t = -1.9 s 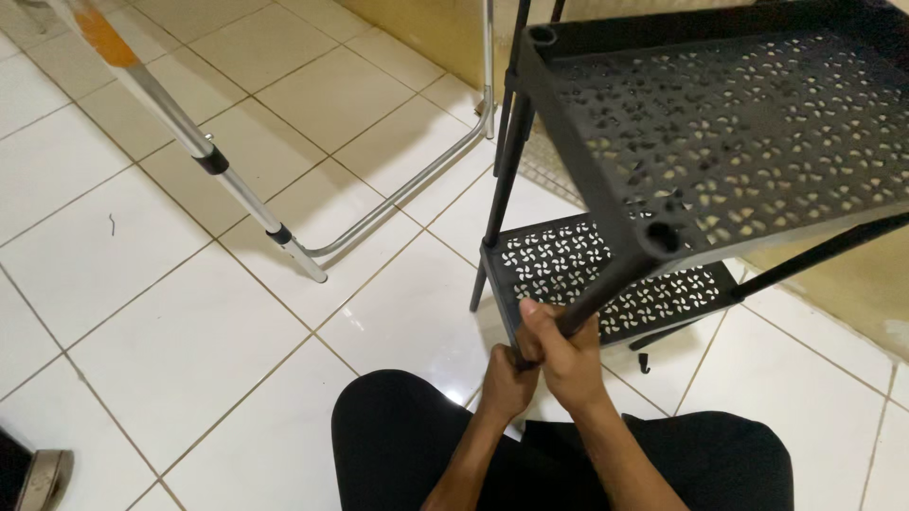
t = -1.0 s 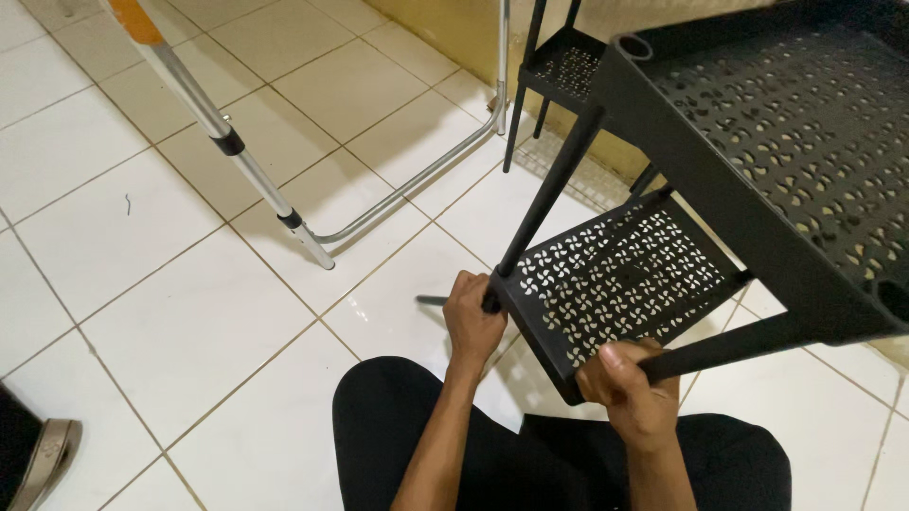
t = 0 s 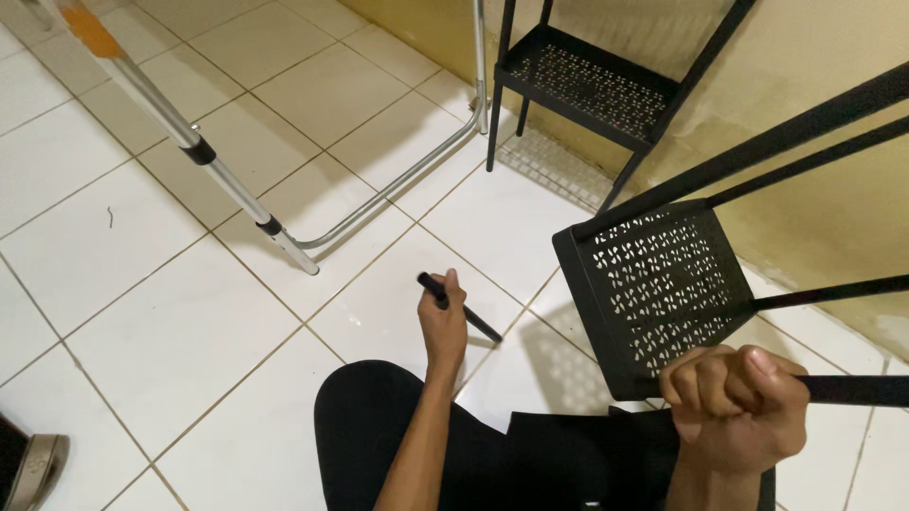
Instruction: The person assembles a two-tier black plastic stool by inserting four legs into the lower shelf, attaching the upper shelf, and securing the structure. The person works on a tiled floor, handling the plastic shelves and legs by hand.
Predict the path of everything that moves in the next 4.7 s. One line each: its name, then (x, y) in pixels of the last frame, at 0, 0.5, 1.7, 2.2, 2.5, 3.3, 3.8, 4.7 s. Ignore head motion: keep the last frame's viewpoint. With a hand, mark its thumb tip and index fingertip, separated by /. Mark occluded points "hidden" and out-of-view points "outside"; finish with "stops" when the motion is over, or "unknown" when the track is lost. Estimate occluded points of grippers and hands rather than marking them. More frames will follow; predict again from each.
black perforated plastic shelf: (740, 140) (745, 170) (443, 191) (447, 202) (426, 210) (417, 204) (425, 200) (431, 211)
black perforated plastic shelf: (656, 295) (580, 301) (533, 302) (530, 312) (512, 316) (493, 314) (493, 315) (496, 328)
black plastic leg tube: (433, 288) (423, 300) (404, 328) stops
black plastic leg tube: hidden hidden (625, 348) (627, 349) (573, 364) stops
left hand: (452, 272)/(457, 300) (446, 298)/(418, 299) (435, 305)/(446, 324) (406, 302)/(402, 292) (535, 310)/(519, 291) (505, 308)/(500, 296) (500, 307)/(501, 291) (547, 242)/(536, 266)
right hand: (762, 358)/(759, 404) (595, 378)/(618, 424) (625, 255)/(645, 248) (614, 263)/(606, 278) (595, 266)/(588, 275) (549, 301)/(559, 296) (558, 304)/(561, 329) (574, 261)/(567, 268)

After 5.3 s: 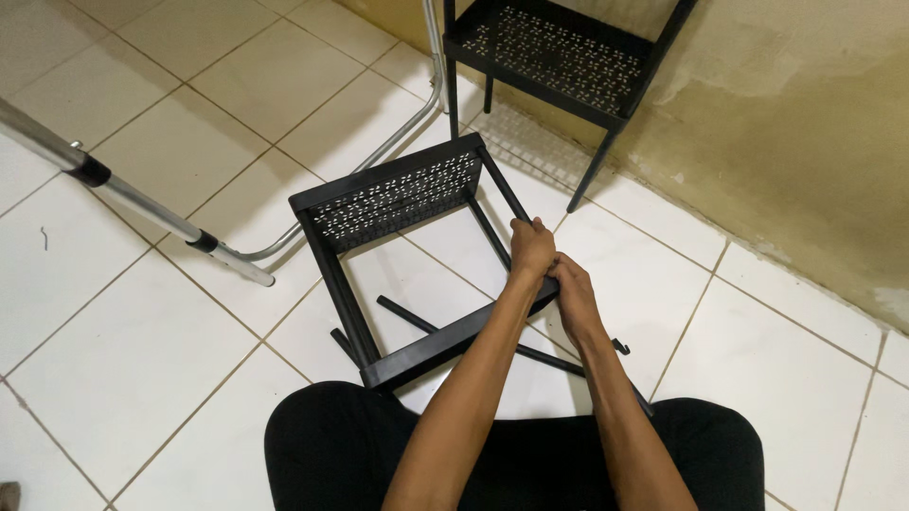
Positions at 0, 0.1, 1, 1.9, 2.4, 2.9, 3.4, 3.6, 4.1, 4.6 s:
black perforated plastic shelf: (391, 194) (395, 196) (403, 205) (419, 195) (424, 200) (418, 200) (432, 208) (429, 208) (436, 205) (458, 169)
black perforated plastic shelf: (457, 338) (458, 337) (455, 342) (480, 327) (482, 331) (483, 329) (506, 329) (510, 338) (520, 333) (551, 316)
black plastic leg tube: hidden (342, 289) (338, 294) (366, 287) (370, 288) (368, 288) (390, 294) (388, 297) (403, 289) (498, 204)
left hand: (537, 219)/(532, 230) (538, 219)/(532, 229) (340, 261)/(313, 272) (374, 270)/(380, 291) (374, 267)/(381, 296) (372, 269)/(382, 296) (382, 272)/(401, 305) (378, 270)/(397, 301) (379, 299)/(402, 308) (441, 302)/(457, 316)
right hand: (551, 270)/(535, 265) (553, 270)/(536, 269) (460, 326)/(481, 298) (363, 362)/(383, 344) (367, 360)/(382, 340) (372, 359)/(389, 346) (400, 367)/(419, 355) (412, 387)/(431, 388) (428, 391)/(454, 354) (461, 397)/(470, 366)

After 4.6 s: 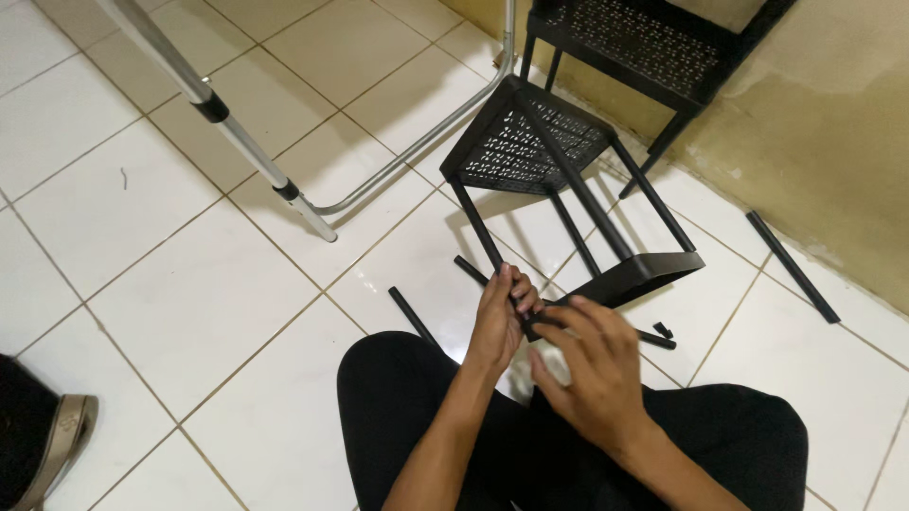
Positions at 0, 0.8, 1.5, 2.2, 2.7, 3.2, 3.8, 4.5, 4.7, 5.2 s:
black perforated plastic shelf: (528, 139) (498, 173) (527, 200) (541, 195) (557, 195) (506, 184) (506, 184) (494, 148) (498, 127) (456, 142)
black perforated plastic shelf: (614, 287) (621, 329) (623, 341) (624, 341) (643, 337) (642, 354) (662, 346) (611, 327) (609, 322) (615, 318)
black plastic leg tube: (571, 173) (514, 228) (485, 298) (495, 295) (513, 295) (470, 255) (450, 295) (436, 132) (427, 137) (397, 276)
left hand: (503, 266)/(517, 281) (511, 215)/(537, 250) (484, 282)/(496, 301) (490, 273)/(505, 301) (513, 273)/(522, 305) (464, 235)/(485, 264) (456, 284)/(464, 299) (459, 179)/(432, 179) (454, 185)/(427, 189) (473, 280)/(469, 290)
right hand: (533, 350)/(548, 319) (557, 349)/(584, 353) (738, 272)/(745, 275) (511, 369)/(534, 367) (538, 368)/(557, 369) (637, 379)/(623, 379) (817, 362)/(783, 337) (722, 343)/(695, 318) (725, 337)/(693, 319) (563, 356)/(590, 310)

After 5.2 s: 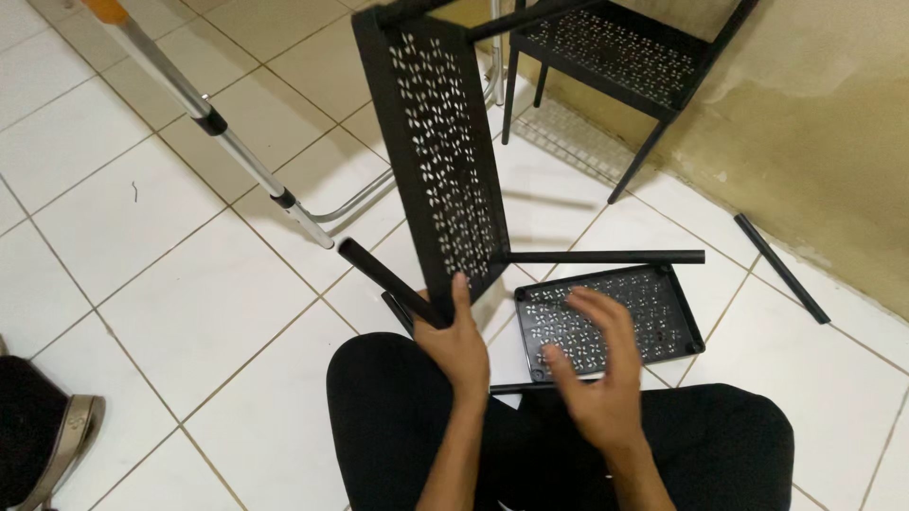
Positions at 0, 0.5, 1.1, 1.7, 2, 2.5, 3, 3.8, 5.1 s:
black perforated plastic shelf: (438, 156) (525, 233) (503, 241) (515, 244) (504, 240) (487, 249) stops
black plastic leg tube: (391, 281) (524, 280) (558, 337) (556, 265) (514, 281) (578, 339) (575, 316) (575, 314) (577, 344)
left hand: (461, 282)/(459, 292) (524, 322)/(511, 326) (495, 303)/(507, 324) (530, 316)/(533, 318) (518, 325)/(507, 326) (509, 307)/(502, 302) (490, 297)/(497, 292) (471, 302)/(476, 297) (469, 284)/(495, 290)
right hand: (543, 347)/(567, 304) (520, 275)/(509, 263) (565, 354)/(554, 327) (564, 301)/(565, 262) (487, 283)/(481, 258) (559, 343)/(548, 320) (549, 329)/(529, 306) (535, 336)/(507, 315) (509, 347)/(498, 328)

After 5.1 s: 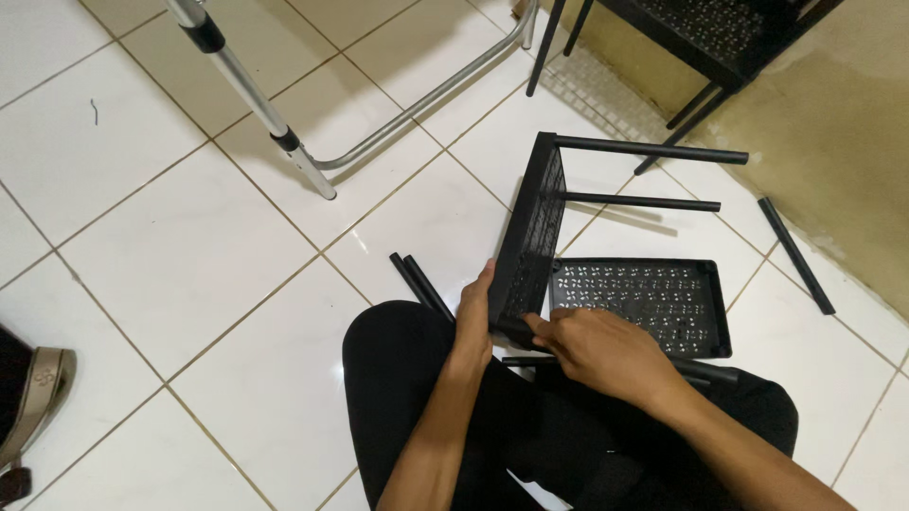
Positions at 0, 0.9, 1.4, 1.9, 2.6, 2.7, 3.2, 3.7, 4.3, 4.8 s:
black perforated plastic shelf: (530, 234) (500, 232) (512, 251) (565, 265) (792, 370) (792, 370) (792, 370) (792, 370) (792, 370) (565, 274)
black perforated plastic shelf: (639, 308) (621, 309) (784, 327) (848, 283) (674, 268) (640, 291) (614, 238) (654, 213) (730, 244) (724, 270)
black plastic leg tube: (639, 358) (527, 268) (421, 144) (454, 189) (523, 198) (523, 198) (523, 198) (523, 198) (521, 244) (462, 262)
left hand: (491, 260)/(519, 269) (458, 263)/(443, 262) (508, 305)/(502, 313) (556, 318)/(546, 314) (462, 163)/(576, 177) (550, 173)/(566, 180) (537, 244)/(509, 214) (454, 200)/(445, 178) (502, 230)/(500, 224) (489, 260)/(463, 254)
right hand: (540, 341)/(525, 316) (702, 319)/(714, 316) (908, 387)/outside outside (802, 363)/(860, 369) (746, 373)/(774, 377) (728, 318)/(775, 261) (746, 306)/(737, 280) (856, 342)/(830, 307) (814, 382)/(788, 350)

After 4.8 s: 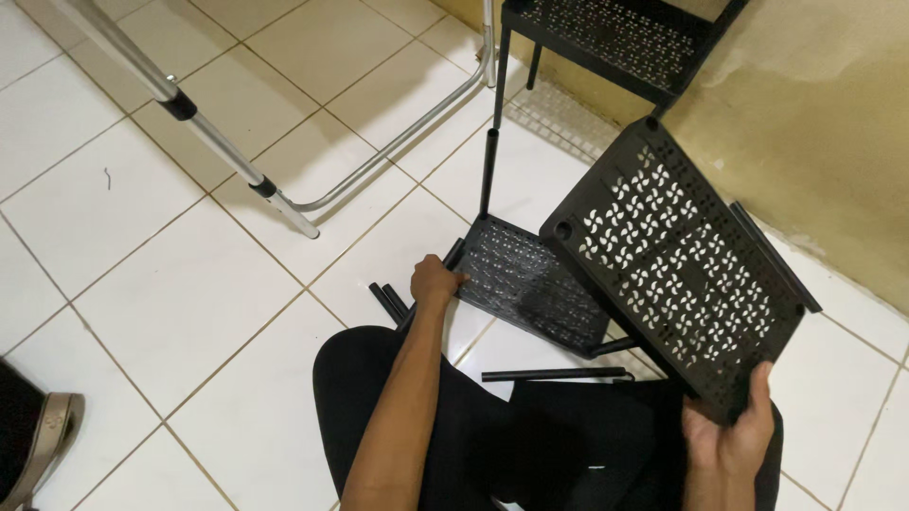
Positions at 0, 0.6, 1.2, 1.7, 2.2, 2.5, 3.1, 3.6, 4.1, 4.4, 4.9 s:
black perforated plastic shelf: (528, 284) (587, 280) (587, 280) (585, 286) (582, 282) (583, 279) (600, 290) (603, 298) stops
black perforated plastic shelf: (672, 267) (593, 383) (615, 413) (621, 415) (621, 415) (621, 415) (621, 415) (628, 411) (630, 419) (600, 418) (691, 371)
black plastic leg tube: (433, 281) (412, 215) (492, 243) (500, 250) (512, 260) (506, 274) (529, 286) (523, 291) (523, 291) (523, 291) hidden
left hand: (467, 279)/(442, 275) (420, 206)/(423, 222) (499, 243)/(498, 255) (518, 256)/(521, 257) (529, 264)/(526, 275) (533, 264)/(510, 301) (545, 272)/(528, 297) (548, 355)/(521, 354) (548, 344)/(546, 354) (493, 359)/(498, 376) (507, 392)/(495, 282)
right hand: (766, 367)/(742, 338) (708, 417)/(700, 394) (687, 424)/(724, 390) (511, 293)/(505, 269) (510, 301)/(506, 291) (512, 313)/(505, 302) (520, 331)/(523, 305) (679, 438)/(725, 409) (713, 467)/(737, 455) (693, 448)/(670, 433) (833, 434)/(808, 392)

